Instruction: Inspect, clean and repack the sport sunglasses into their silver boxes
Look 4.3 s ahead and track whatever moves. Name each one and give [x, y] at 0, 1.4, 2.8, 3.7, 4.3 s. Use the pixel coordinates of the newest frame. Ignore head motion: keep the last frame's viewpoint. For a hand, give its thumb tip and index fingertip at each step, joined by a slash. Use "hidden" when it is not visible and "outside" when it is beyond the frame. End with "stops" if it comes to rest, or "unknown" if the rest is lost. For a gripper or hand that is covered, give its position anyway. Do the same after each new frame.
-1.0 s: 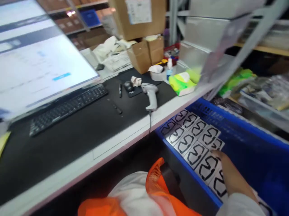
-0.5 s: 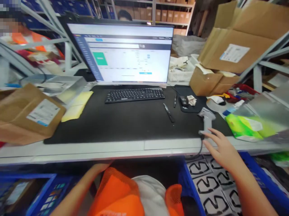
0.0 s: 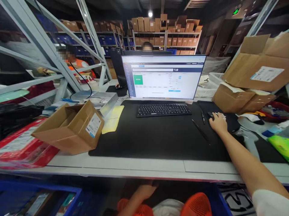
left hand: [160, 187]/[158, 175] [153, 188]/[153, 180] unknown

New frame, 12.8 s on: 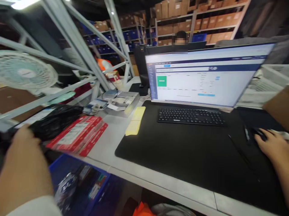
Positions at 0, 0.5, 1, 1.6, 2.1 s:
black plastic mailer parcel: [51, 121] [75, 119] [109, 117] [180, 128] [188, 127]
black computer mouse: [261, 134] hidden hidden [277, 135] [280, 137]

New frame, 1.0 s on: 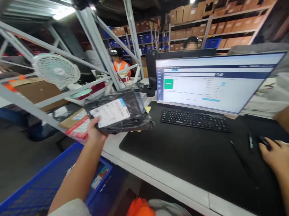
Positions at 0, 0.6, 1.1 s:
black plastic mailer parcel: [118, 112] [181, 128] [189, 127]
black computer mouse: hidden [281, 144] [274, 141]
left hand: [101, 116]/[103, 109] [165, 126]/[167, 124] [172, 137]/[174, 131]

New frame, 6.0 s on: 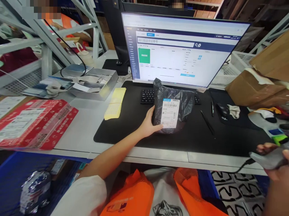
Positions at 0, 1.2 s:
black plastic mailer parcel: [173, 109] [162, 107]
left hand: [163, 127]/[156, 106] [156, 117]/[155, 109]

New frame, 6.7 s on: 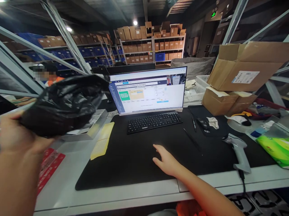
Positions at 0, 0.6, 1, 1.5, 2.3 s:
black plastic mailer parcel: [65, 106] [149, 149] [148, 149] [141, 149] [142, 149]
thin black utility knife: [191, 138] [191, 138] [189, 135] [196, 138] [198, 134]
left hand: [33, 104]/[53, 103] [132, 146]/[136, 147] [136, 158]/[136, 153] [127, 156]/[126, 149] [124, 153]/[125, 149]
right hand: [155, 159]/[153, 145] [165, 146]/[166, 136] [192, 140]/[196, 139] [194, 143]/[195, 136] [196, 136]/[198, 132]

